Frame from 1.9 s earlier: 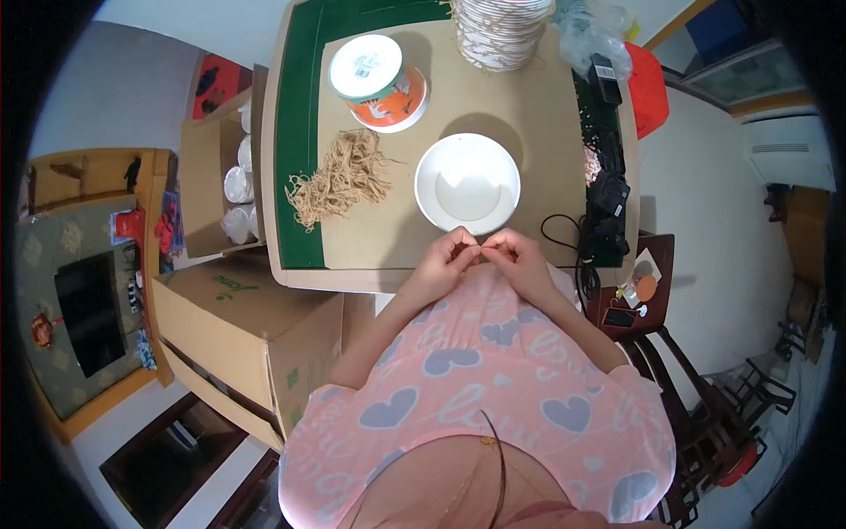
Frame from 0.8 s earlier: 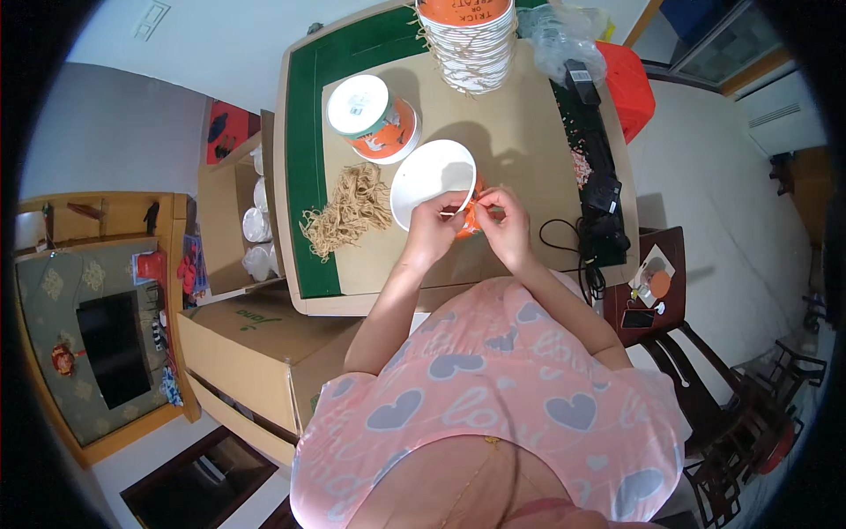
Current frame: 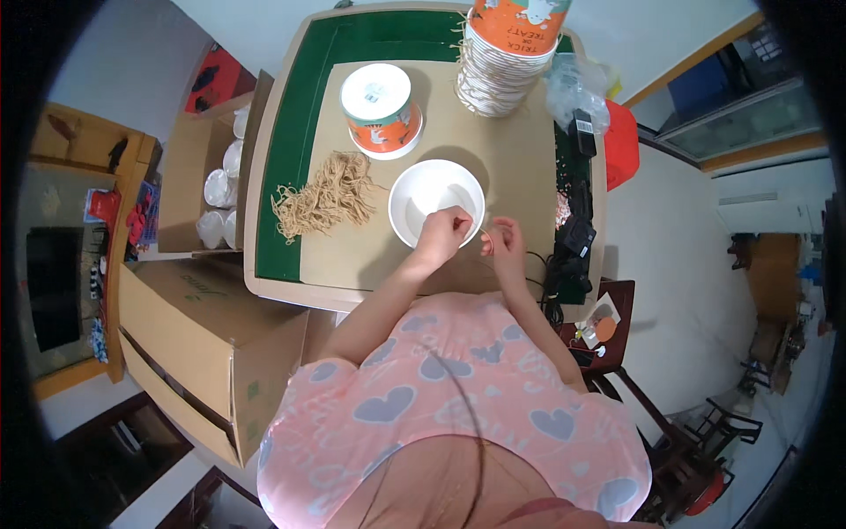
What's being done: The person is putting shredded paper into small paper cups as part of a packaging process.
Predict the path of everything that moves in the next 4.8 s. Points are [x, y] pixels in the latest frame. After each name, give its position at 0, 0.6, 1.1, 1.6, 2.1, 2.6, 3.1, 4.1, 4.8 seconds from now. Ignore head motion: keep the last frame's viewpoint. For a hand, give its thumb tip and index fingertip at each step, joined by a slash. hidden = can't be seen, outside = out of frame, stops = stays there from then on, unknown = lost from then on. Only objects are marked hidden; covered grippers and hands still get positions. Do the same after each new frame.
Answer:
white and orange paper cup: [436, 202] [439, 204] [439, 204] [438, 204] [437, 207] [432, 205] [429, 204] [420, 205] [419, 202]
piece of tan twine: [480, 230] [473, 223] [477, 223] [474, 222] [465, 226] [481, 226] [478, 222] [467, 223] [451, 214]
left hand: [465, 224]/[466, 223] [464, 222]/[461, 204] [468, 222]/[462, 199] [470, 220]/[470, 224] [470, 226]/[459, 229] [473, 234]/[473, 232] [472, 236]/[472, 231] [461, 229]/[461, 226] [445, 213]/[447, 213]
right hand: [486, 232]/[489, 224] [474, 226]/[476, 204] [476, 226]/[478, 212] [474, 224]/[478, 222] [465, 234]/[468, 232] [484, 229]/[483, 230] [479, 229]/[486, 212] [469, 227]/[483, 209] [455, 221]/[458, 215]

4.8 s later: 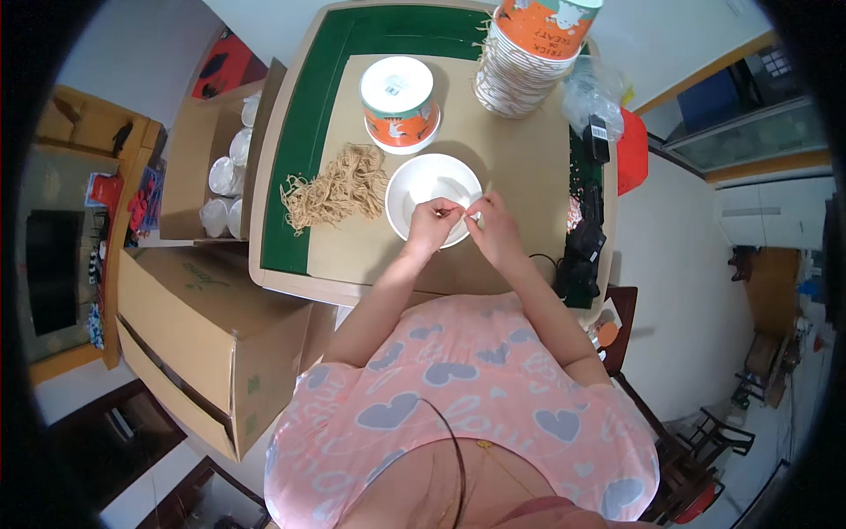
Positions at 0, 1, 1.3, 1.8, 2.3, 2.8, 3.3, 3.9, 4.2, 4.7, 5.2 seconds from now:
white and orange paper cup: [434, 198] [439, 198] [439, 198] [438, 200] [436, 199] [439, 200] [432, 194] [438, 194] [437, 195] [438, 197] [465, 201]
piece of tan twine: [465, 213] [467, 215] [466, 217] [460, 216] [461, 218] [462, 216] [475, 208] [482, 216] [483, 221] [487, 223] [501, 200]
left hand: [459, 211]/[460, 211] [465, 219]/[466, 213] [462, 221]/[462, 215] [455, 214]/[457, 213] [456, 207]/[452, 206] [455, 205]/[450, 209] [469, 205]/[464, 207] [480, 223]/[480, 225] [482, 228]/[481, 233] [493, 256]/[491, 259] [414, 228]/[418, 223]
right hand: [469, 220]/[473, 214] [471, 220]/[474, 218] [471, 221]/[474, 218] [467, 222]/[470, 217] [466, 220]/[469, 220] [467, 221]/[470, 218] [474, 218]/[476, 215] [485, 221]/[486, 216] [483, 226]/[487, 221] [485, 223]/[487, 219] [516, 199]/[516, 199]

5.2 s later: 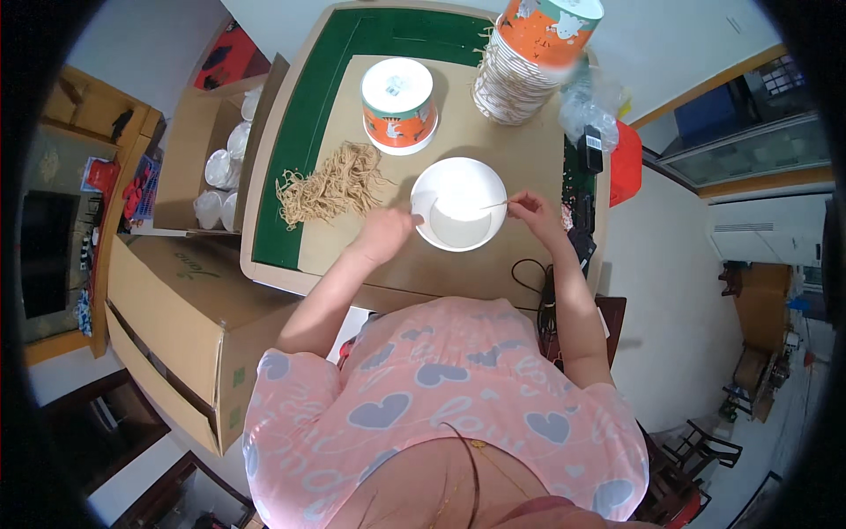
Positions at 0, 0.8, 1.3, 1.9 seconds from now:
white and orange paper cup: [459, 204] [487, 196] stops
piece of tan twine: [494, 205] [456, 223] [459, 245] [459, 229]
left hand: [407, 228]/[412, 223] [443, 204]/[454, 195] [438, 244]/[444, 235] [490, 269]/[497, 251]
right hand: [509, 205]/[509, 205] [477, 248]/[468, 247] [535, 235]/[537, 225] [515, 243]/[505, 221]

